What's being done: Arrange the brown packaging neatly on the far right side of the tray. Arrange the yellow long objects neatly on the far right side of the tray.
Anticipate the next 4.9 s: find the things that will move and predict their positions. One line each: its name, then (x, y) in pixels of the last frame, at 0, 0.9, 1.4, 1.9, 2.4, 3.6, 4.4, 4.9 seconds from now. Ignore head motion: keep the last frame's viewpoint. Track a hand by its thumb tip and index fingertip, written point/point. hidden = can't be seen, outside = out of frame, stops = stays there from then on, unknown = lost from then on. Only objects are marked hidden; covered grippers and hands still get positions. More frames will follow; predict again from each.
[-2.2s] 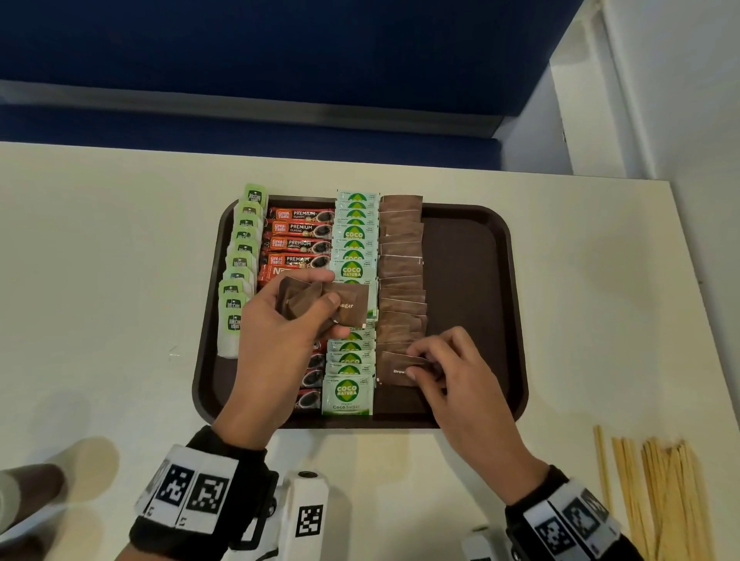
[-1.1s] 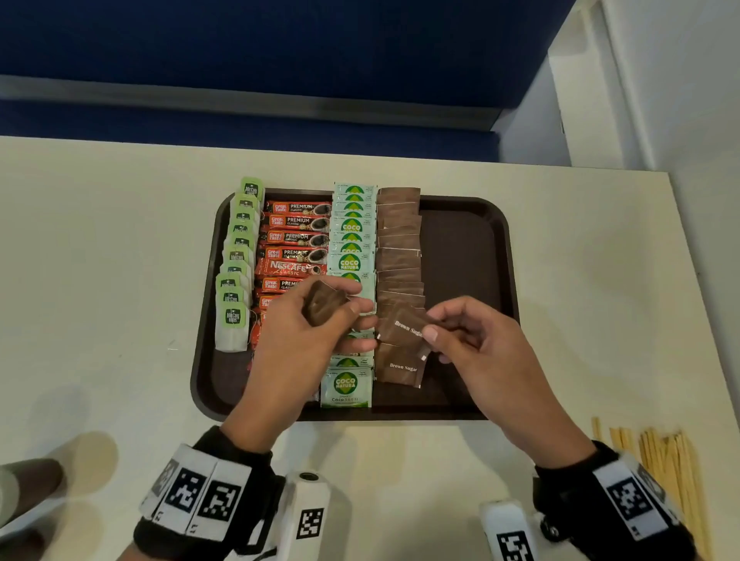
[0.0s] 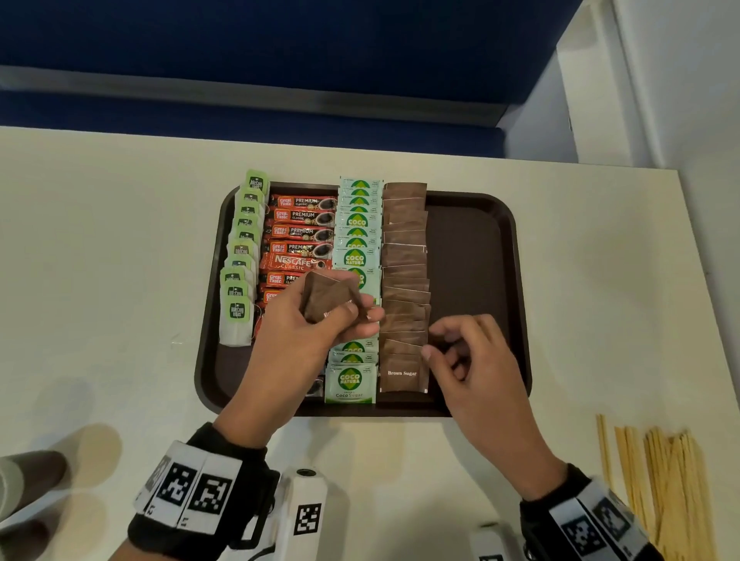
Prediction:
brown sugar packet: (328, 297) (400, 333) (404, 381) (403, 387) (403, 387) hidden hidden hidden
brown sugar packet: (324, 298) (350, 320) (348, 297) (372, 326) (406, 343) (407, 373) (407, 386) (409, 387)
left hand: (351, 308)/(354, 283) (374, 308)/(375, 318) (350, 304)/(354, 283) (370, 333)/(369, 300) (389, 348)/(381, 335) (394, 365)/(389, 367) (384, 382)/(382, 363) (461, 355)/(468, 340)
right hand: (427, 350)/(432, 336) (421, 334)/(423, 328) (419, 381)/(420, 380) (432, 347)/(433, 334) (430, 331)/(424, 330) (423, 374)/(415, 365) (415, 388)/(431, 369) (469, 397)/(480, 378)

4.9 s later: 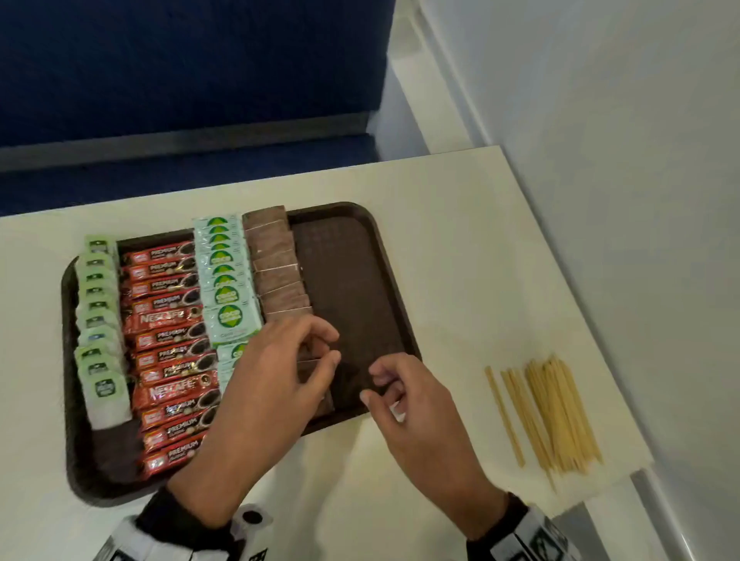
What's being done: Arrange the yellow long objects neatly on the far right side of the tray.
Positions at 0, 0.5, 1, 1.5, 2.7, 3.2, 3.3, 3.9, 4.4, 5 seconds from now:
bunch of yellow wooden stirrers: (549, 415) (572, 413) (570, 404) (549, 404) (521, 407) (520, 401) (521, 401) (508, 397) (515, 393) (480, 334)
left hand: (339, 358)/(340, 343) (560, 434)/(543, 399) (543, 398)/(514, 366) (540, 384)/(519, 369) (521, 397)/(517, 381) (520, 395)/(519, 379) (522, 392)/(521, 376) (498, 375)/(503, 368) (487, 377)/(491, 374) (521, 325)/(517, 327)
right hand: (363, 393)/(368, 372) (570, 426)/(604, 404) (551, 417)/(609, 387) (525, 413)/(567, 401) (531, 413)/(534, 405) (524, 416)/(533, 398) (523, 415)/(533, 398) (528, 412)/(532, 401) (516, 423)/(532, 402) (478, 354)/(457, 327)

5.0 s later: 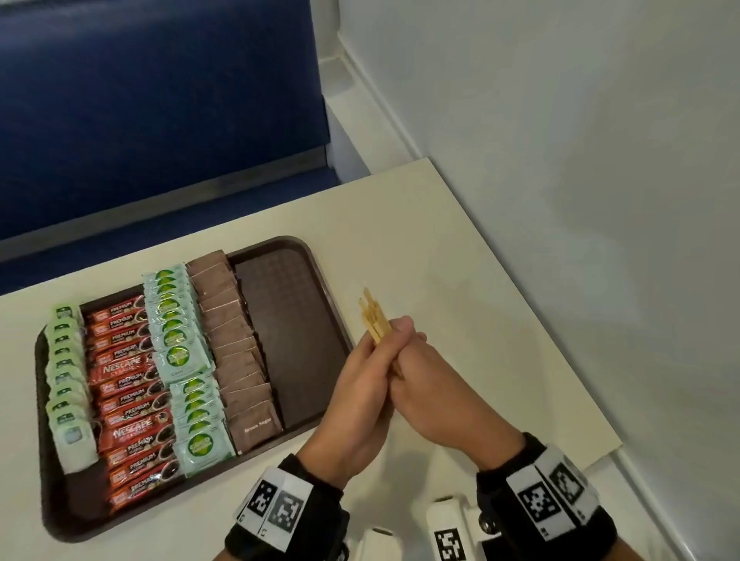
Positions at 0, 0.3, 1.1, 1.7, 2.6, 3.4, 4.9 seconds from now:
bunch of yellow wooden stirrers: (384, 338) (325, 329) (215, 320) (221, 334) (262, 355) (260, 389) (238, 368)
left hand: (408, 323)/(417, 325) (341, 308)/(369, 321) (196, 270)/(211, 287) (222, 279)/(245, 319) (298, 310)/(278, 344) (312, 357)/(279, 380) (269, 324)/(253, 359)
right hand: (383, 356)/(369, 334) (324, 345)/(341, 277) (324, 274)/(300, 291) (301, 308)/(232, 324) (305, 205)/(249, 230) (232, 252)/(202, 301) (296, 271)/(252, 286)

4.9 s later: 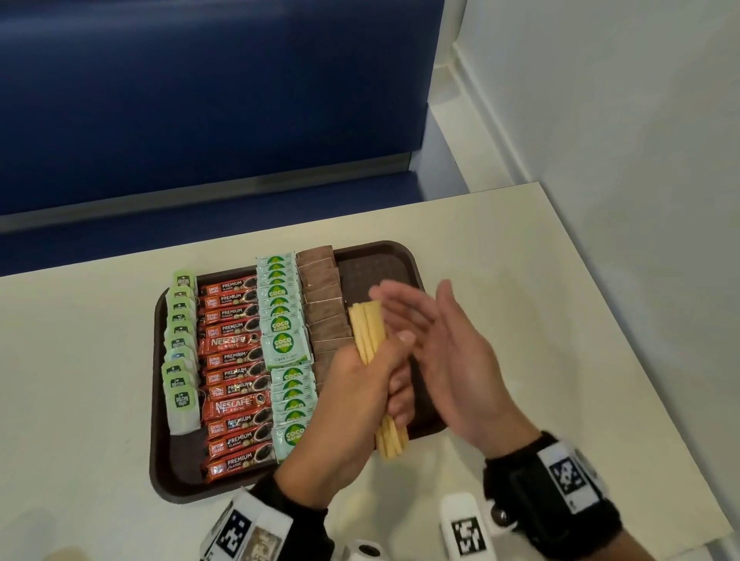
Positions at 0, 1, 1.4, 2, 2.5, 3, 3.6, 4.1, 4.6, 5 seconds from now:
bunch of yellow wooden stirrers: (377, 378) (391, 337) (393, 350) (393, 354) (387, 361) (393, 372) (402, 373) stops
left hand: (409, 338)/(397, 373) (409, 292)/(421, 319) (421, 304)/(424, 338) (390, 356)/(376, 343) (397, 362)/(380, 370) (398, 367)/(381, 369) (387, 370)/(380, 364) (365, 327)/(370, 324) (370, 333)/(384, 311) (371, 331)/(389, 308)
right hand: (443, 290)/(386, 294) (392, 339)/(371, 318) (391, 355)/(368, 343) (385, 365)/(389, 376) (391, 389)/(396, 376) (386, 382)/(400, 377) (422, 378)/(424, 385) (423, 324)/(414, 310) (417, 331)/(398, 312) (417, 333)/(404, 316)

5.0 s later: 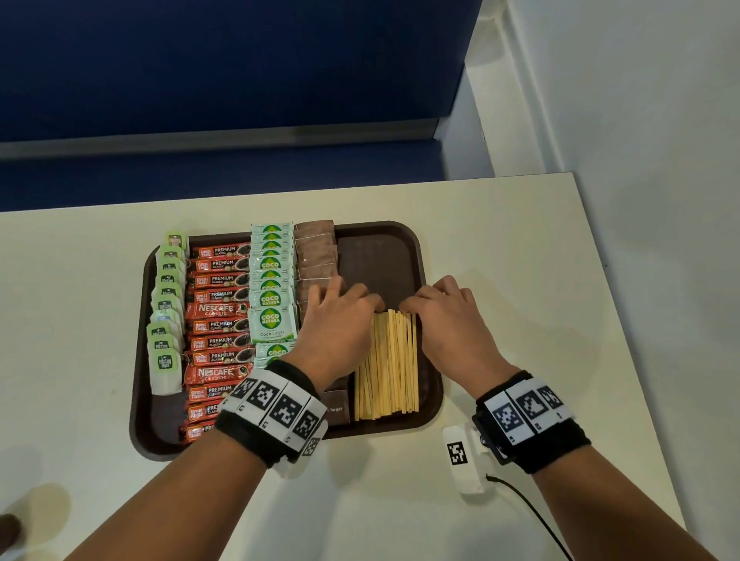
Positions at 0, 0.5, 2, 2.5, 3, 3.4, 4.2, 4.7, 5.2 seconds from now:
bunch of yellow wooden stirrers: (387, 364) (386, 364) (387, 365) (388, 365) (388, 366) (387, 366) (559, 305) stops
left hand: (362, 318)/(385, 294) (347, 311)/(370, 296) (358, 325)/(385, 302) (362, 323)/(392, 296) (366, 323)/(398, 302) (363, 319)/(391, 294) (198, 294)/(209, 264) (131, 337)/(124, 313) (124, 345)/(141, 331)
right hand: (411, 325)/(399, 305) (405, 328)/(390, 300) (412, 330)/(399, 292) (415, 331)/(398, 304) (418, 332)/(403, 305) (417, 335)/(403, 305) (423, 295)/(417, 269) (414, 304)/(422, 277) (429, 318)/(425, 285)

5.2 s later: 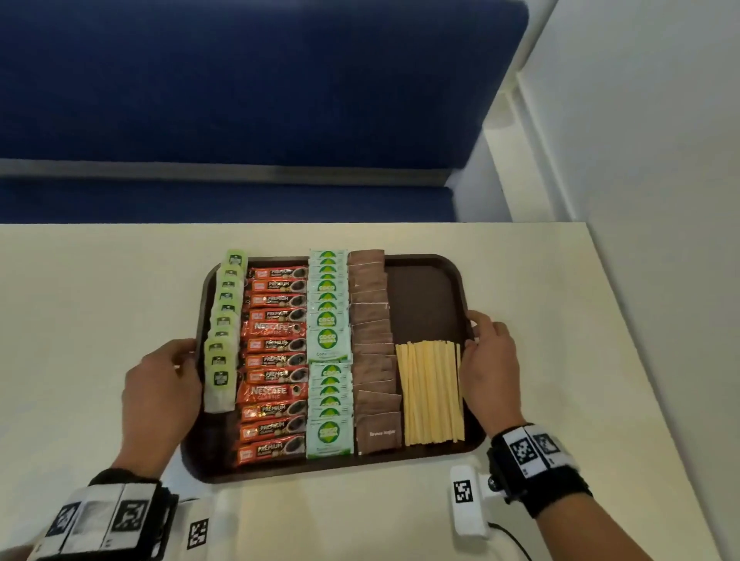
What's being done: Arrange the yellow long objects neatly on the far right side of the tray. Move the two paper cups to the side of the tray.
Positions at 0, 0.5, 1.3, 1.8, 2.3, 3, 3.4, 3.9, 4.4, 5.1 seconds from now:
dark brown serving tray: (334, 362) (393, 345) (473, 324) (470, 325) (468, 324) (487, 308) (482, 311) (485, 302) stops
left hand: (187, 357)/(200, 345) (281, 320)/(282, 310) (392, 296)/(392, 287) (392, 298)/(390, 287) (395, 295)/(392, 286) (398, 290)/(393, 284) (401, 290)/(393, 284) (396, 305)/(389, 293) (325, 430)/(330, 413) outside
right hand: (477, 345)/(471, 314) (538, 338)/(534, 302) (623, 313)/(622, 278) (623, 310)/(620, 276) (625, 309)/(623, 275) (629, 318)/(620, 283) (629, 315)/(621, 281) (612, 302)/(614, 282) (441, 368)/(432, 362) (151, 536)/(116, 495)

